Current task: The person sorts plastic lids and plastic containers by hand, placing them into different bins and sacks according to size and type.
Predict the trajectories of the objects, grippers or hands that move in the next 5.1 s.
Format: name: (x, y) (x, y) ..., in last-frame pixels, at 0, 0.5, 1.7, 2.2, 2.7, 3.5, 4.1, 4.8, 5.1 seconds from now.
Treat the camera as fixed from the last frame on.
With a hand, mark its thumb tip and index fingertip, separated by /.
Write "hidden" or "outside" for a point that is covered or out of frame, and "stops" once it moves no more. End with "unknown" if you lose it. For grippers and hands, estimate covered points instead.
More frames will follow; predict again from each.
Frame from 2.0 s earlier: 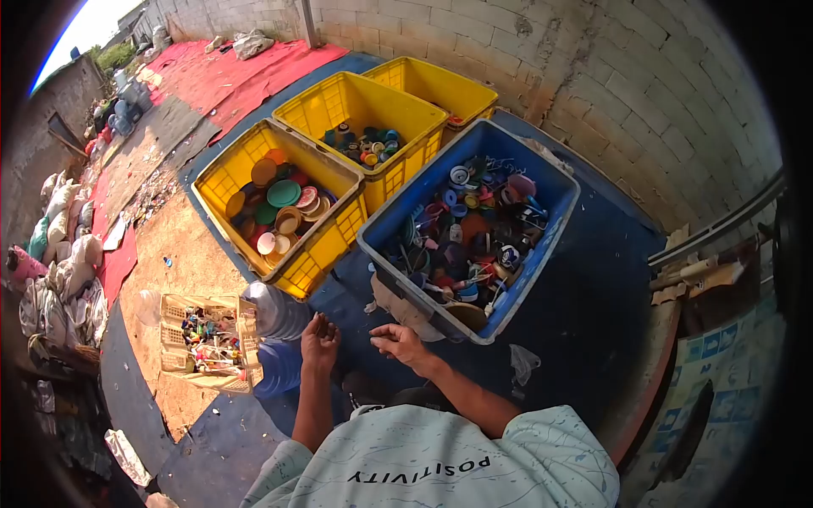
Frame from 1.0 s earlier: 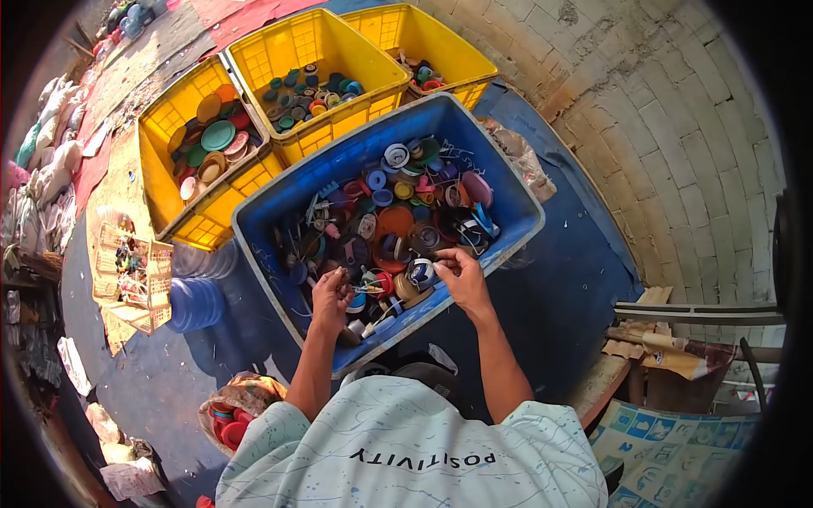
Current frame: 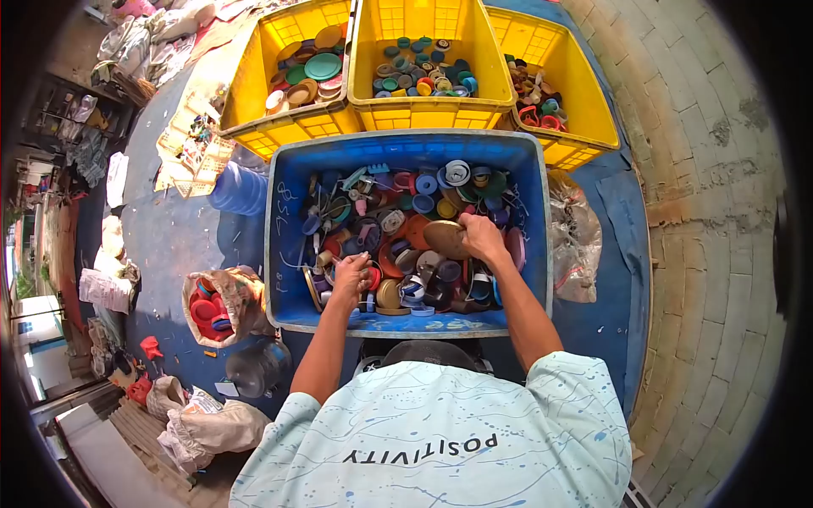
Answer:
large tan round lid: (445, 239) (476, 242) (402, 223) (252, 304) (224, 251) (269, 126) (323, 94) (335, 87) (335, 87)
orange round lid: (417, 232) (417, 232) (306, 279) (214, 346) (193, 286) (235, 123) (286, 92) (296, 93) (296, 93)
left hand: (366, 254)/(365, 257) (384, 257)/(372, 253) (285, 314)/(287, 312) (193, 375)/(197, 373) (167, 305)/(170, 303) (197, 117)/(199, 120) (253, 73)/(254, 76) (252, 79)/(258, 83) (244, 90)/(250, 93)
right hand: (464, 231)/(464, 225) (498, 251)/(499, 251) (405, 260)/(410, 256) (225, 342)/(229, 343) (196, 268)/(199, 270) (230, 124)/(236, 125) (298, 80)/(298, 81) (263, 83)/(278, 88) (242, 128)/(254, 129)

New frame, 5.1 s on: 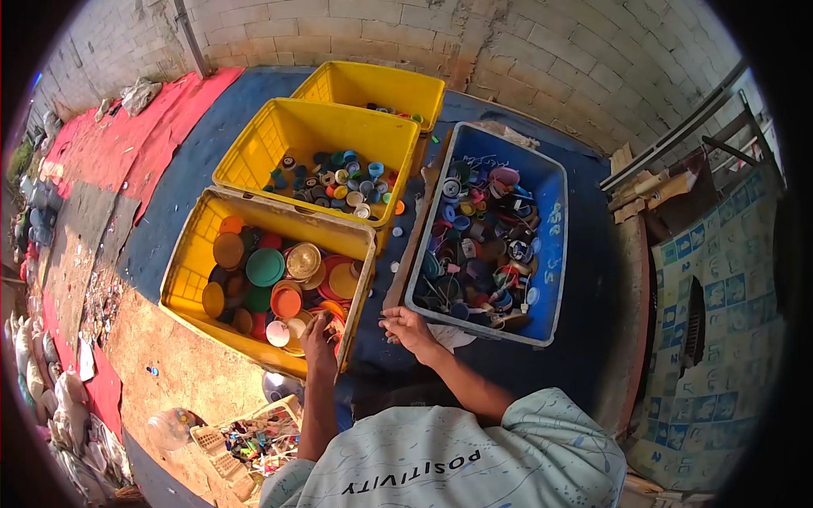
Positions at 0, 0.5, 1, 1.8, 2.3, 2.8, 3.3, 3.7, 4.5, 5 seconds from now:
small red cap: hidden hidden (512, 275) (512, 275) (513, 274) (517, 248) (529, 198) (535, 178) (529, 183) (515, 186)
small light blue cap: hidden hidden hidden (462, 222) (462, 222) (462, 222) (462, 222) (462, 222) (462, 222) (487, 218)
left hand: (322, 315)/(327, 311) (470, 342)/(471, 347) (549, 302)/(550, 305) (519, 272)/(518, 271) (561, 285)/(557, 284) (546, 260)/(543, 263) (526, 245)/(520, 250) (509, 245)/(508, 251) (460, 222)/(451, 234) (486, 222)/(480, 230)
right hand: (385, 322)/(383, 315) (523, 361)/(517, 355) (596, 329)/(593, 325) (566, 215)/(561, 212) (514, 266)/(508, 262) (522, 238)/(513, 239) (535, 193)/(529, 193) (542, 177)/(536, 176) (538, 181)/(530, 181) (524, 185)/(518, 187)

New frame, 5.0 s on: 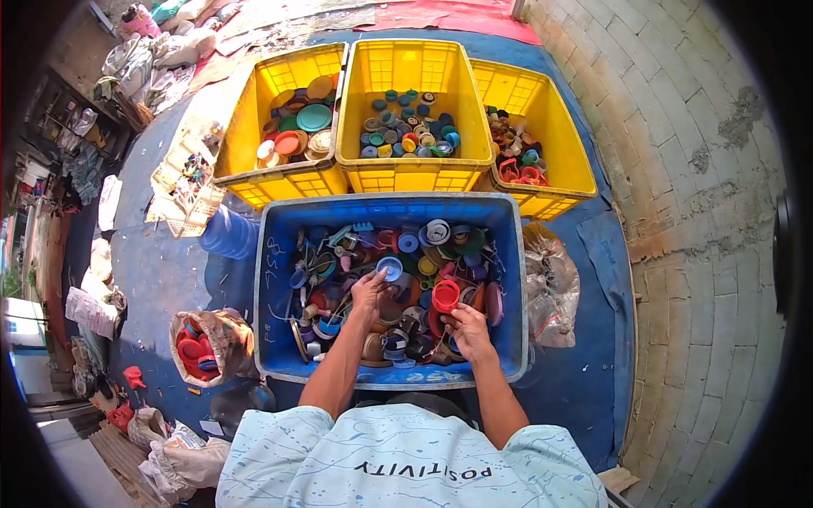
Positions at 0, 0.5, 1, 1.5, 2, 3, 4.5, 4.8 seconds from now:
small red cap: (446, 295) (437, 135) hidden hidden hidden hidden hidden hidden
small light blue cap: (389, 268) (396, 123) hidden hidden hidden hidden hidden hidden
bunch of pink and white pump dispensers: hidden hidden hidden hidden hidden (389, 313) (358, 335) (346, 330)
left hand: (384, 270)/(382, 272) (375, 122)/(380, 133) (308, 291)/(313, 293) (287, 337)/(291, 337) (298, 312)/(301, 312) (328, 311)/(328, 311) (308, 344)/(304, 342) (316, 361)/(312, 360)
right hand: (454, 309)/(451, 303) (456, 156)/(452, 158) (395, 306)/(395, 302) (338, 314)/(338, 312) (354, 321)/(354, 316) (404, 325)/(401, 328) (371, 330)/(371, 328) (366, 329)/(366, 327)

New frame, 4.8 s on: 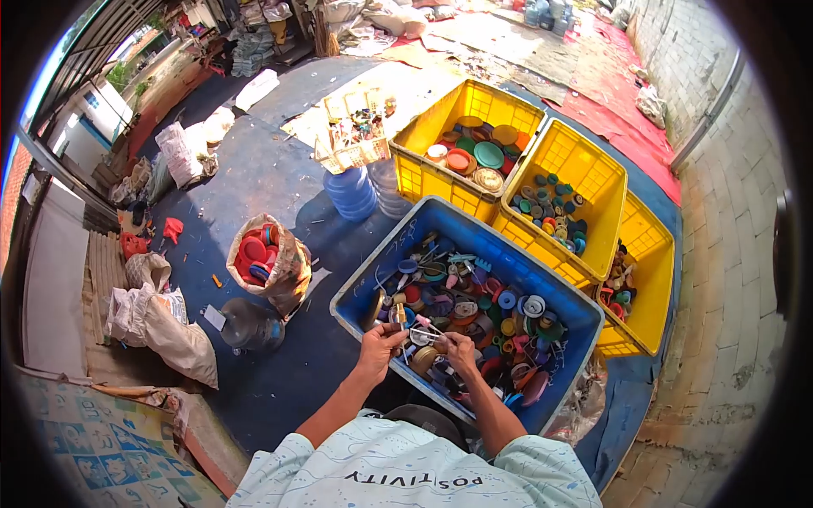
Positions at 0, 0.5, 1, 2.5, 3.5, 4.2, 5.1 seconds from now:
bunch of pink and white pump dispensers: (427, 329) (421, 322) (266, 321) (319, 135) (353, 124) hidden hidden
gold pump dispenser: (400, 314) (358, 350) (233, 349) (294, 137) (334, 115) hidden hidden
left hand: (406, 332)/(402, 329) (363, 361)/(365, 358) (237, 355)/(239, 355) (295, 139)/(295, 142) (337, 112)/(339, 116) (305, 158)/(306, 161) (366, 293)/(365, 300)
right hand: (444, 339)/(443, 337) (429, 337)/(425, 338) (275, 333)/(276, 333) (322, 137)/(323, 141) (355, 122)/(362, 126) (319, 163)/(331, 165) (345, 384)/(356, 384)

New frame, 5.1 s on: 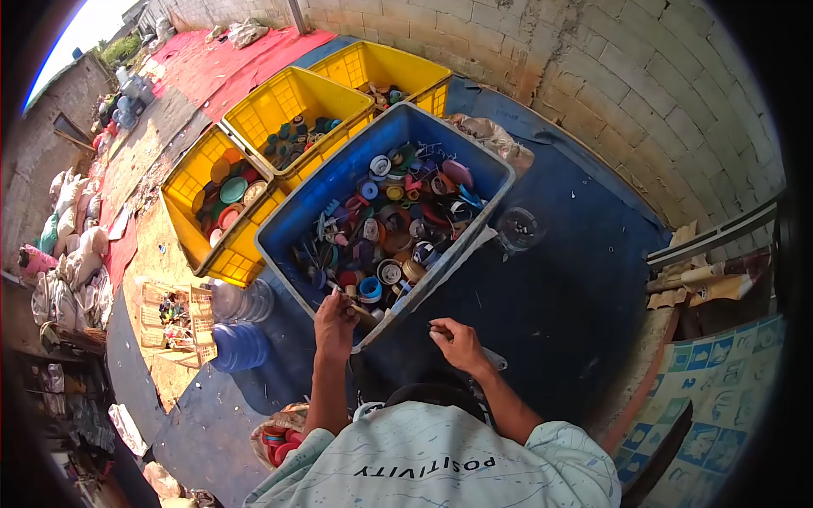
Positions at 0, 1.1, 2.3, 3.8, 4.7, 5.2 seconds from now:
dark round cap: hidden (409, 208) (431, 177) hidden hidden hidden
large blue round lid: hidden hidden hidden (353, 264) (347, 244) (412, 342)
red round lid: hidden hidden hidden (359, 237) (411, 208) (425, 249)
left hand: (335, 293)/(342, 297) (349, 233)/(352, 236) (372, 237)/(358, 247) (353, 278)/(353, 282) (349, 262)/(342, 264) (425, 363)/(416, 366)
right hand: (435, 333)/(435, 323) (416, 198)/(416, 197) (425, 177)/(430, 175) (381, 232)/(369, 233) (415, 207)/(418, 199) (436, 240)/(431, 237)

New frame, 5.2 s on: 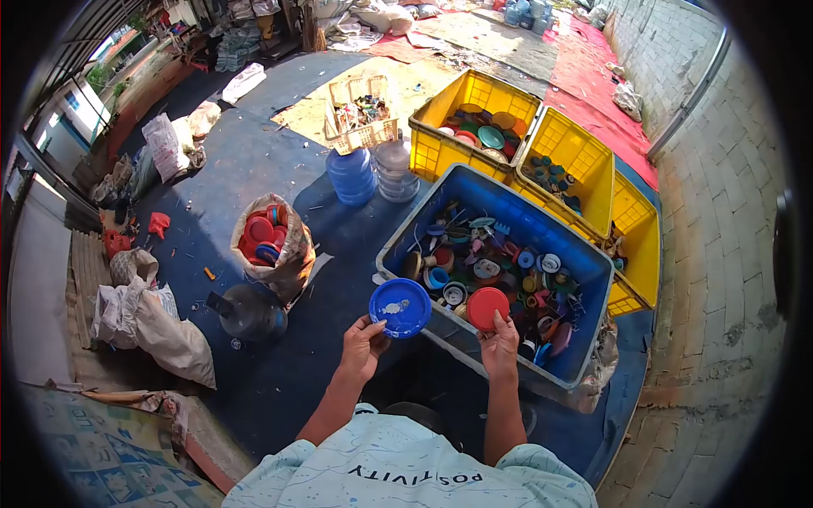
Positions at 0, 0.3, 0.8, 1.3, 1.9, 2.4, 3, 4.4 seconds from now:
large blue round lid: (400, 309) (310, 329) (203, 243) (262, 149) (355, 85) (408, 49) (462, 64) (494, 81)
red round lid: (488, 309) (403, 334) (293, 246) (320, 178) (394, 133) (432, 86) (482, 98) hidden
left hand: (382, 323)/(378, 317) (317, 340)/(313, 333) (226, 268)/(227, 264) (268, 184)/(269, 181) (348, 115)/(350, 117) (396, 71)/(399, 72) (444, 88)/(443, 89) (437, 94)/(437, 100)
right hand: (498, 315)/(499, 312) (415, 338)/(417, 336) (299, 247)/(303, 247) (331, 177)/(330, 180) (397, 133)/(401, 138) (431, 86)/(438, 91) (481, 97)/(485, 104) (471, 106)/(474, 112)

